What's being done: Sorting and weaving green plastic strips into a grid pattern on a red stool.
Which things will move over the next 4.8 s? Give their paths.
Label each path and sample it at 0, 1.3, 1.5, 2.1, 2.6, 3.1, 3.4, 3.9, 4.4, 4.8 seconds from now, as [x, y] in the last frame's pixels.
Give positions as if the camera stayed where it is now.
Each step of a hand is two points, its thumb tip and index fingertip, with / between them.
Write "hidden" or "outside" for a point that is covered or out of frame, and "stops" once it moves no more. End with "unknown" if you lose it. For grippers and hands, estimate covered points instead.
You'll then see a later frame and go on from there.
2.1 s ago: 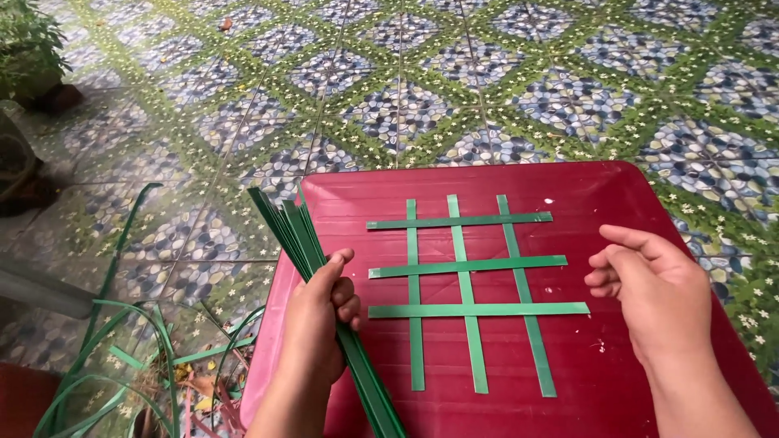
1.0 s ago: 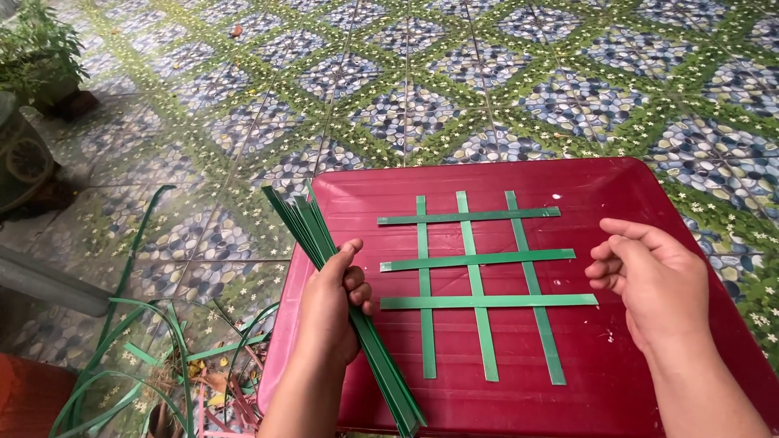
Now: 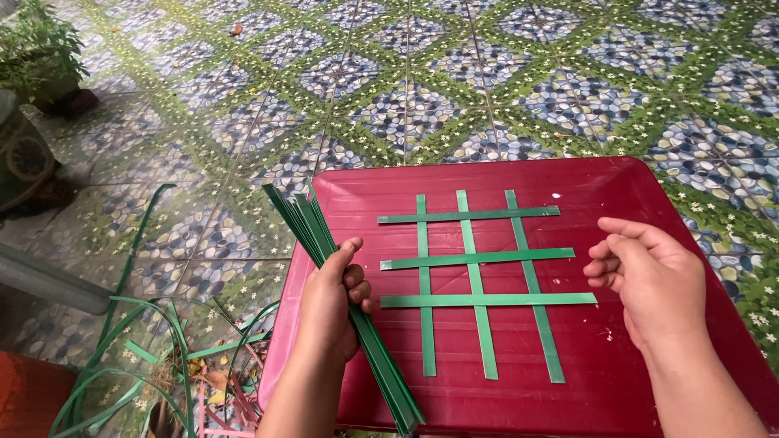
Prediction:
right hand: [611, 242]/[598, 224] [615, 241]/[603, 222] [617, 237]/[606, 216] [618, 232]/[605, 212] [621, 232]/[609, 212] [619, 240]/[606, 221] [616, 240]/[604, 221] [623, 251]/[604, 237] [597, 254]/[579, 241] [598, 256]/[578, 242]

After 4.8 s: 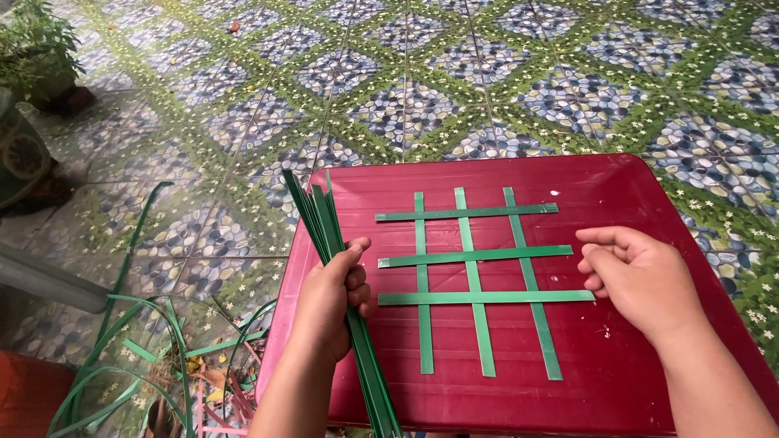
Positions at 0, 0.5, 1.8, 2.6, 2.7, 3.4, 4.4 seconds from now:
bundle of green plastic strips: [347, 303] [308, 271] [328, 261] stops
left hand: [357, 246]/[364, 240] [337, 244]/[348, 279] [361, 245]/[361, 288] stops

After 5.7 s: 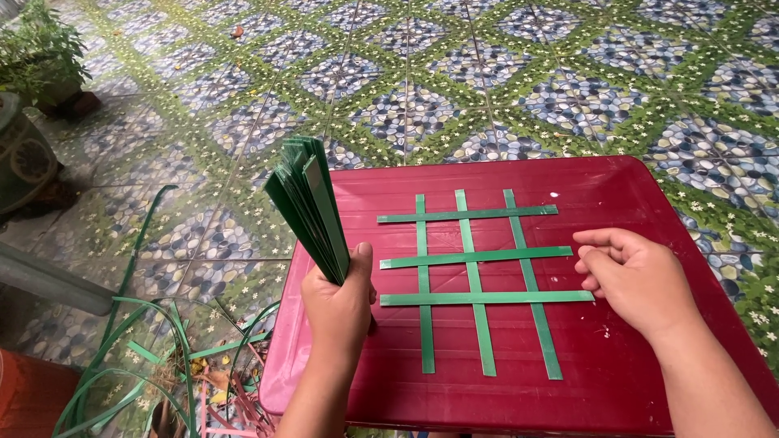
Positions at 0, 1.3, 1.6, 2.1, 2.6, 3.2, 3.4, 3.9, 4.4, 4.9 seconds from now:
bundle of green plastic strips: [333, 264] [468, 307] [475, 307] [463, 290] [453, 269] [490, 270] [498, 267] [467, 263] [463, 264] [471, 211]
dark green plastic strip: [466, 214] [466, 214] [466, 214] [466, 214] [466, 214] [466, 214] [490, 221] hidden hidden hidden
green plastic strip with white tip: [475, 257] [475, 257] [475, 257] [475, 257] [482, 261] [492, 287] hidden hidden hidden hidden
green plastic strip: [424, 282] [424, 282] [424, 282] [424, 282] [449, 236] hidden hidden hidden hidden hidden
light green plastic strip: [473, 282] [473, 282] [473, 282] [473, 282] [473, 282] [509, 276] hidden hidden hidden hidden
green plastic strip: [531, 282] [531, 282] [531, 282] [531, 282] [531, 282] [531, 282] [519, 293] hidden hidden hidden
left hand: [366, 247]/[365, 289] [483, 323]/[467, 300] [468, 319]/[465, 304] [465, 305]/[453, 292] [497, 289]/[443, 268] [539, 290]/[479, 263] [525, 294]/[490, 266] [470, 285]/[469, 255] [464, 287]/[455, 266] [480, 237]/[460, 225]
right hand: [590, 253]/[574, 241] [611, 250]/[593, 243] [618, 246]/[599, 240] [601, 252]/[586, 251] [554, 272]/[545, 253] [557, 258]/[549, 242] [554, 246]/[557, 238] [559, 248]/[547, 241] [595, 244]/[573, 233] [598, 245]/[576, 234]

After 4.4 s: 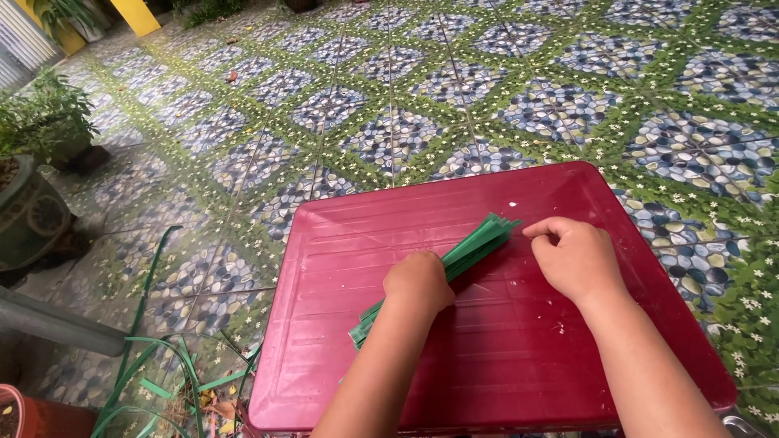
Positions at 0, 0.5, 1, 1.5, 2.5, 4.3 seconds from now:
bundle of green plastic strips: [436, 275] [427, 227] [351, 269] [339, 272] [349, 270] [344, 276]
left hand: [437, 296]/[430, 278] [436, 249]/[420, 240] [383, 273]/[381, 279] [355, 291]/[340, 268] [361, 287]/[334, 262] [406, 297]/[420, 294]
right hand: [543, 245]/[525, 237] [545, 246]/[528, 238] [542, 243]/[525, 246] [538, 251]/[525, 243] [534, 251]/[525, 246] outside

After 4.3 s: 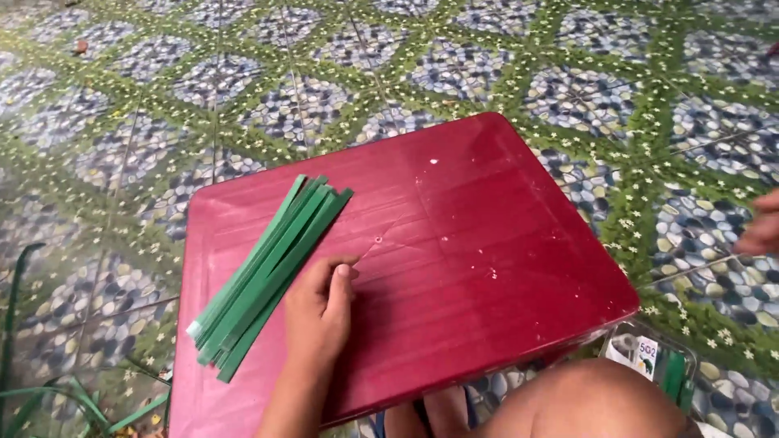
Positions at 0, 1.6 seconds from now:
left hand: [340, 270]/[355, 264] [307, 281]/[320, 290]
right hand: [759, 204]/[728, 217] [676, 380]/[671, 385]

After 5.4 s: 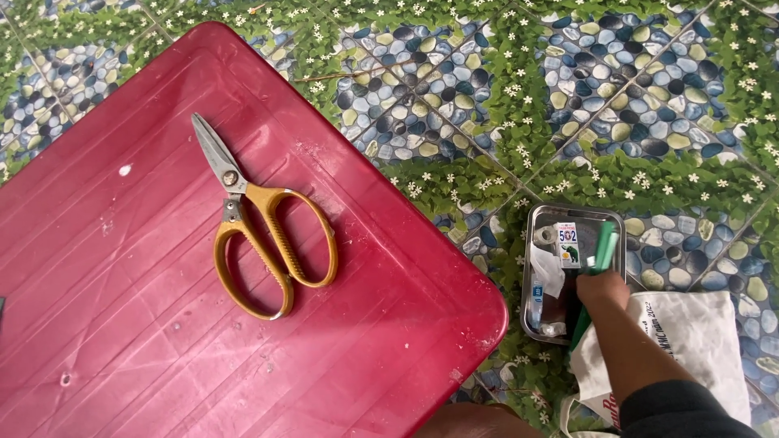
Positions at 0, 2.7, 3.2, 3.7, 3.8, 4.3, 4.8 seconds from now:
bundle of green strips with white patch: [594, 282] outside hidden outside outside outside outside
right hand: [585, 278]/[601, 287] outside unknown

